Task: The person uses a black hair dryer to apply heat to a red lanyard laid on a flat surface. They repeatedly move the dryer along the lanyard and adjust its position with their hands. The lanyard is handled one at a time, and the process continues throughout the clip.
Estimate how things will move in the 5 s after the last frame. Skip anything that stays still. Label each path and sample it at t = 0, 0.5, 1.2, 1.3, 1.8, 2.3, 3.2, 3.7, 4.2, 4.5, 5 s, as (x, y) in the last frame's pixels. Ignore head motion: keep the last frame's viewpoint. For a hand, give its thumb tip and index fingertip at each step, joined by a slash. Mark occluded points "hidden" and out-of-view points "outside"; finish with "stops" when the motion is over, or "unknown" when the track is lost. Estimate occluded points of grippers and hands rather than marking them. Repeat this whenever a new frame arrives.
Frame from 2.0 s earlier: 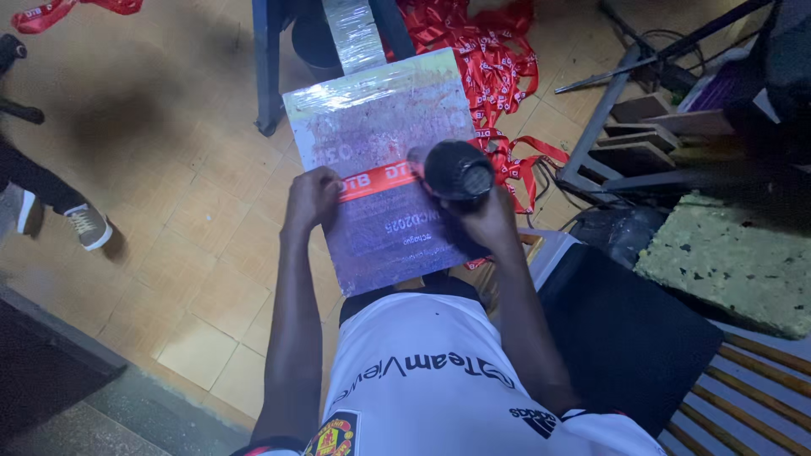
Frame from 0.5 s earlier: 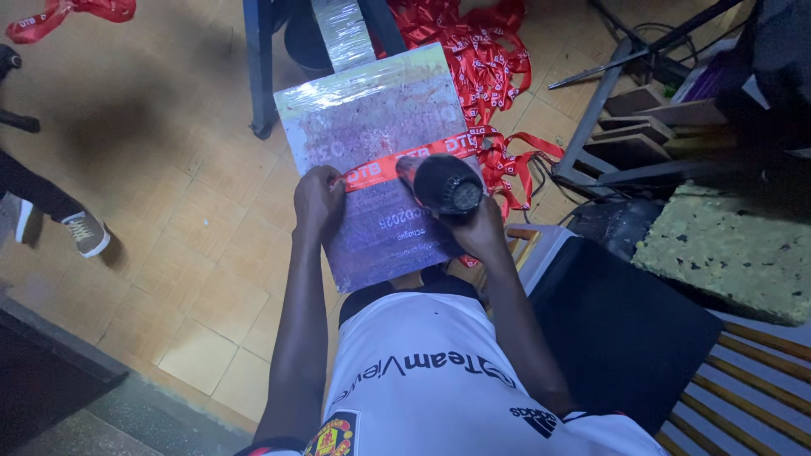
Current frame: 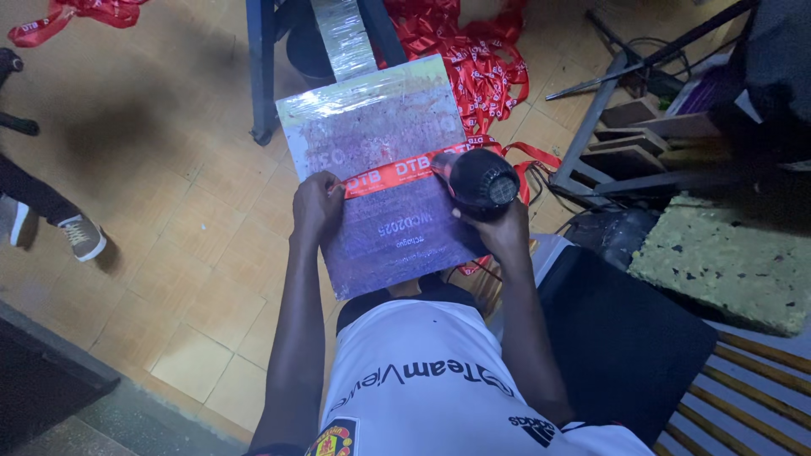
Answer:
black hair dryer: (479, 181) (470, 185) (458, 179) (464, 171) (460, 179) (474, 182) (461, 181) (467, 177) (476, 177) (456, 186) (453, 178)
right hand: (455, 210)/(483, 185) (451, 214)/(469, 199) (440, 202)/(463, 178) (451, 203)/(473, 184) (445, 208)/(465, 186) (462, 210)/(479, 196) (442, 209)/(471, 193) (454, 208)/(477, 190) (460, 206)/(480, 187) (445, 217)/(464, 193) (439, 206)/(461, 186)

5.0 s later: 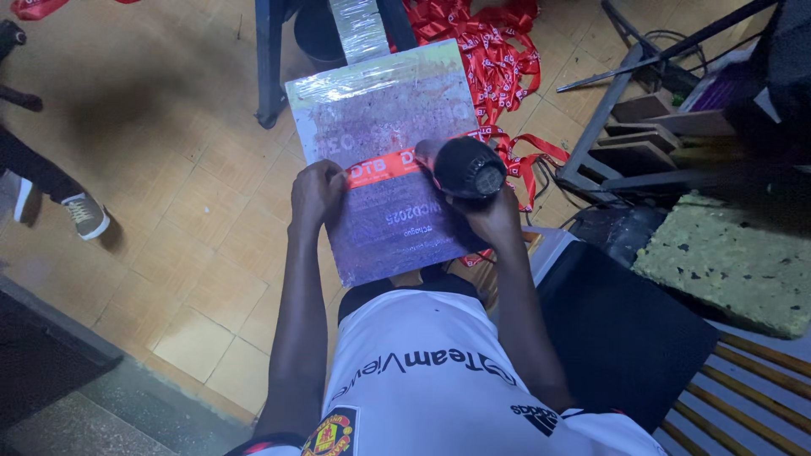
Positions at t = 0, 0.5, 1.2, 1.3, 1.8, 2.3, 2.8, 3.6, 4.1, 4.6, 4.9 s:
black hair dryer: (464, 168) (484, 162) (478, 167) (469, 170) (486, 173) (495, 166) (441, 189) (491, 168) (496, 164) (485, 164) (479, 164)
red lanyard with white DTB lettering: (388, 165) (389, 166) (397, 165) (395, 167) (398, 161) (392, 161) (392, 158) (402, 157) (398, 132) (396, 130) (406, 133)
left hand: (342, 175)/(340, 176) (324, 178)/(322, 179) (346, 176)/(341, 174) (347, 172)/(346, 174) (341, 171)/(339, 175) (326, 173)/(325, 178) (344, 167)/(343, 169) (355, 176)/(351, 173) (352, 179)/(354, 175) (365, 198)/(369, 195) (366, 217)/(367, 216)
right hand: (448, 197)/(471, 177) (461, 188)/(486, 165) (463, 198)/(485, 183) (455, 196)/(475, 176) (470, 203)/(492, 185) (467, 188)/(496, 167) (438, 218)/(450, 195) (470, 195)/(492, 174) (471, 186)/(493, 161) (460, 196)/(472, 178) (457, 193)/(474, 175)

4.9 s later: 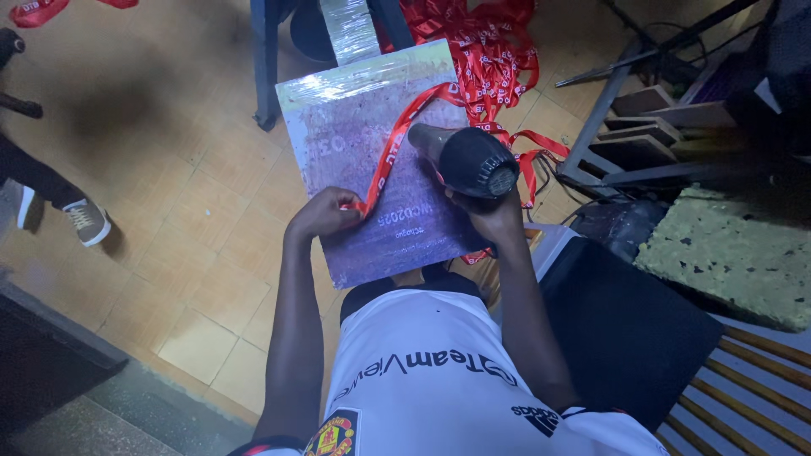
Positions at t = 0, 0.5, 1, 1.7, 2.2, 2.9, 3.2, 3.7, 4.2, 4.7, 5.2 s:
black hair dryer: (471, 161) (468, 170) (482, 174) (426, 192) (417, 190) (420, 196) stops
red lanyard with white DTB lettering: (398, 132) (398, 141) (392, 129) (390, 124) (399, 129) (386, 160) (374, 157) (380, 158) (385, 155) (383, 145) (381, 143)
left hand: (360, 216)/(361, 215) (360, 208)/(362, 206) (355, 201)/(357, 198) (355, 174)/(353, 173) (369, 177)/(367, 175) (374, 173)/(374, 170) (348, 163)/(349, 157) (339, 156)/(339, 149) (330, 154)/(332, 154) (310, 146)/(310, 146) (284, 146)/(283, 145)
right hand: (449, 191)/(466, 173) (433, 204)/(464, 175) (453, 197)/(461, 199) (412, 220)/(417, 227) (401, 223)/(409, 232) (401, 165)/(393, 150) (401, 161)/(402, 156) (422, 157)/(424, 156) (449, 159)/(440, 152) (459, 149)/(453, 140) (475, 144)/(470, 140)

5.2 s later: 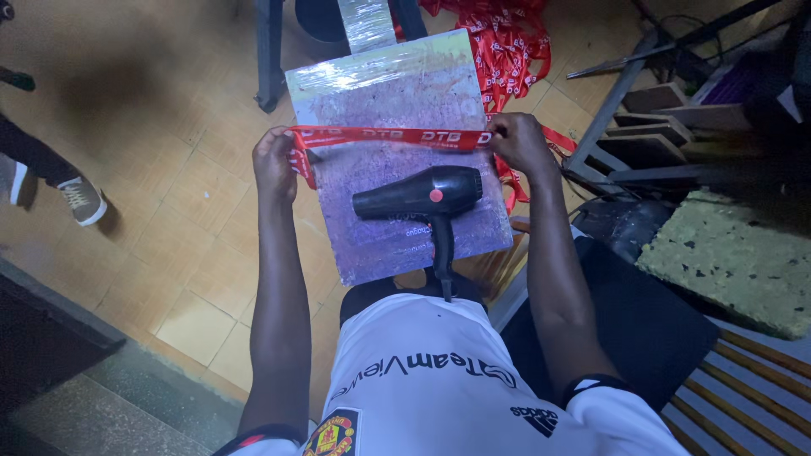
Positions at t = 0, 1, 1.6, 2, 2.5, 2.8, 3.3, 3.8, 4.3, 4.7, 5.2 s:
black hair dryer: (431, 193) (431, 193) (431, 193) (431, 193) (431, 193) (431, 193) (431, 193) (430, 181) (433, 164) (399, 159) (396, 171)
red lanyard with white DTB lettering: (393, 136) (398, 147) (390, 151) (393, 150) (395, 151) (397, 151) (395, 149) (393, 148) (338, 166) (335, 166) (346, 165)
left hand: (292, 135)/(291, 134) (279, 147)/(278, 151) (275, 163)/(276, 169) (282, 164)/(283, 170) (294, 167)/(296, 167) (302, 166)/(302, 165) (302, 165)/(305, 165) (308, 164)/(308, 167) (316, 168)/(311, 167) (314, 168)/(310, 167) (308, 162)/(308, 168)
right hand: (491, 141)/(485, 136) (522, 140)/(514, 137) (506, 129)/(501, 130) (507, 126)/(501, 118) (507, 128)/(502, 115) (513, 129)/(515, 129) (474, 213)/(466, 218) (432, 219)/(442, 219) (424, 196)/(410, 187) (381, 198)/(400, 176) (390, 210)/(410, 199)

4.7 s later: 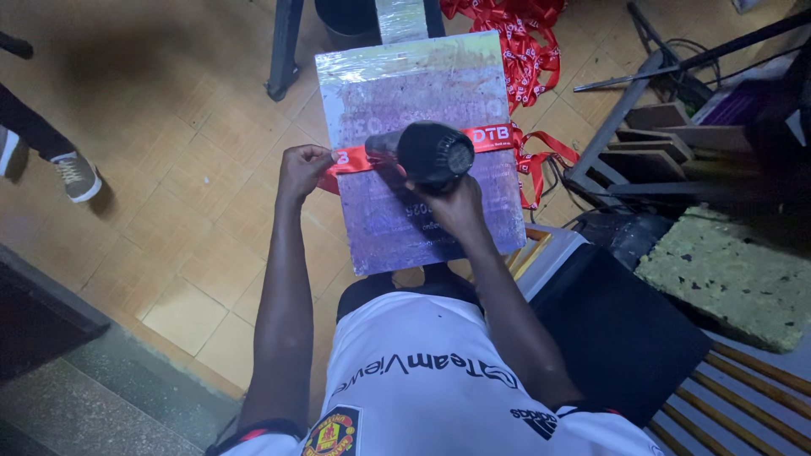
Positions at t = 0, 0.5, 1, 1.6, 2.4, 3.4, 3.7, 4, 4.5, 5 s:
black hair dryer: (428, 155) (426, 165) (390, 165) (422, 161) (469, 154) (520, 159) (485, 157) (523, 142) (514, 152) (540, 156)
red lanyard with white DTB lettering: (359, 158) (367, 158) (433, 146) (367, 156) (399, 152) (419, 147) (415, 149) (421, 147) (426, 146) (439, 145)
left hand: (339, 158)/(334, 157) (330, 153)/(329, 159) (316, 142)/(330, 158) (337, 156)/(334, 158) (336, 153)/(323, 148) (342, 152)/(331, 148) (356, 150)/(343, 148) (348, 150)/(339, 152) (350, 152)/(339, 146) (391, 150)/(375, 146)
right hand: (410, 191)/(429, 171) (418, 203)/(439, 194) (393, 198)/(405, 189) (423, 194)/(438, 196) (458, 178)/(477, 170) (511, 185)/(523, 174) (483, 187)/(501, 182) (514, 167)/(529, 173) (512, 182)/(526, 180) (536, 181)/(547, 180)

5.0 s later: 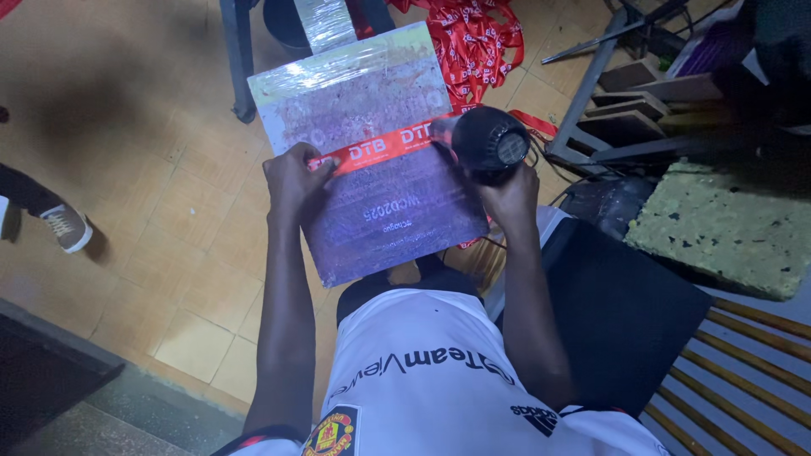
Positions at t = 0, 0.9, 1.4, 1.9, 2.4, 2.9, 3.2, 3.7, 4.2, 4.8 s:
black hair dryer: (484, 142) (411, 157) (456, 146) (456, 141) (435, 155) (448, 148) (410, 159) (458, 141) (453, 140) (450, 151)
red lanyard with white DTB lettering: (384, 147) (353, 157) (369, 154) (367, 154) (362, 155) (367, 153) (353, 159) (374, 147) (367, 160) (384, 151)
left hand: (335, 160)/(320, 158) (327, 167)/(322, 168) (308, 175)/(303, 171) (302, 171)/(297, 173) (316, 168)/(313, 169) (306, 166)/(308, 170) (304, 165)/(306, 172) (316, 162)/(308, 167) (308, 183)/(305, 185) (350, 166)/(346, 164)
right hand: (478, 169)/(490, 166) (414, 181)/(426, 170) (452, 174)/(469, 176) (449, 173)/(470, 167) (429, 186)/(449, 166) (446, 180)/(460, 174) (416, 188)/(428, 178) (455, 171)/(472, 162) (446, 172)/(462, 164) (451, 180)/(467, 181)

